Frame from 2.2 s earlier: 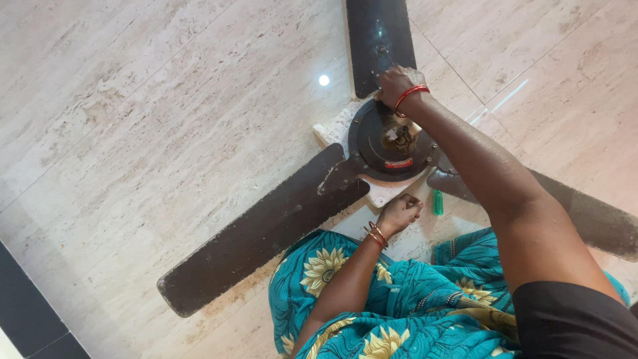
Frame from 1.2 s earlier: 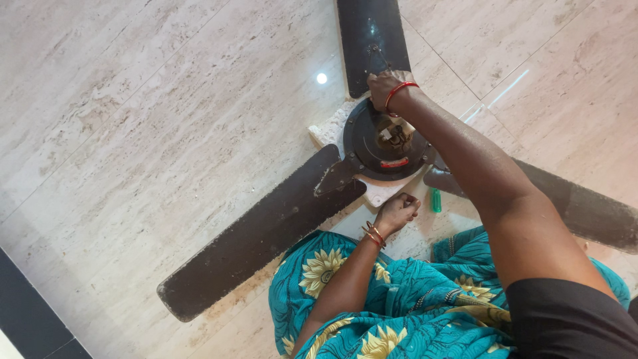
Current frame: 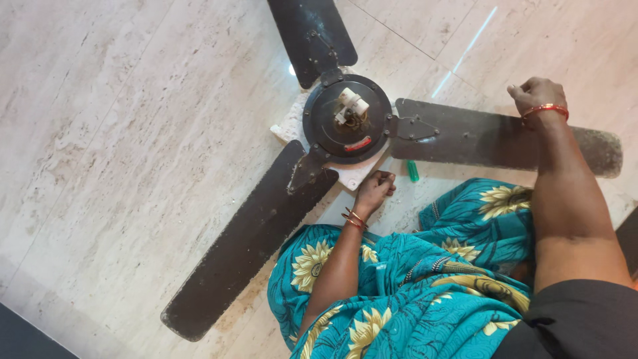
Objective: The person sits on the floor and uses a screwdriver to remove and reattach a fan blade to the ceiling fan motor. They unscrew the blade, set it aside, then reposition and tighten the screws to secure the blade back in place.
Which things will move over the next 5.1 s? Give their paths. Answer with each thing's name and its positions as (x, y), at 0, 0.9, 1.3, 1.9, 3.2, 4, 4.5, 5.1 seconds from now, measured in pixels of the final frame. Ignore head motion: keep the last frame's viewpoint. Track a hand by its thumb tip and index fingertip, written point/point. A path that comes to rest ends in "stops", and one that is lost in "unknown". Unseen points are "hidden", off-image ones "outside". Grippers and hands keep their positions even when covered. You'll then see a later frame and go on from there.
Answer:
green-handled screwdriver: (413, 170) (429, 155) (414, 185) (442, 160) (433, 102) (429, 98) stops
left hand: (392, 177)/(392, 178) (400, 191)/(397, 191) (390, 178)/(389, 171) (398, 198)/(395, 188) (403, 195)/(400, 190) stops
right hand: (505, 83)/(516, 88) (423, 179)/(419, 165) (431, 187)/(428, 181) (441, 164)/(434, 154) (433, 101)/(434, 91) (427, 98)/(427, 88) stops

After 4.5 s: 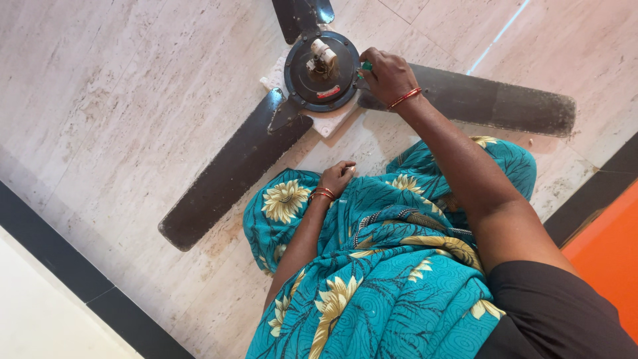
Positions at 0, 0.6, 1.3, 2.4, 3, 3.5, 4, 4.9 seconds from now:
right hand: (361, 71)/(365, 60) (361, 68)/(367, 57) (358, 77)/(363, 69) (361, 67)/(355, 62) (352, 72)/(361, 56) (351, 68)/(356, 51) (354, 62)/(365, 50) (352, 62)/(361, 50)

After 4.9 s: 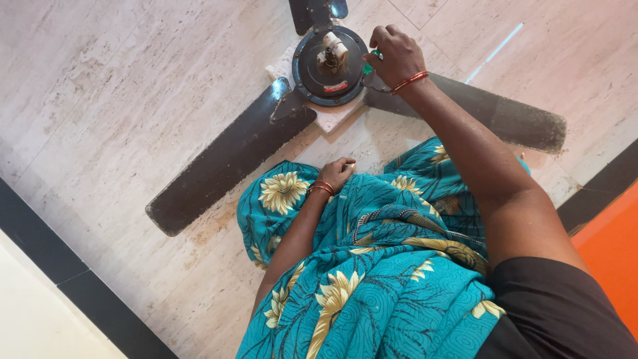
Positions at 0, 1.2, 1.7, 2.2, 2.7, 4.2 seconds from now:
right hand: (364, 57)/(375, 47) (364, 65)/(375, 57) (374, 61)/(368, 51) (355, 67)/(370, 58) (367, 62)/(366, 53) (358, 62)/(371, 53)

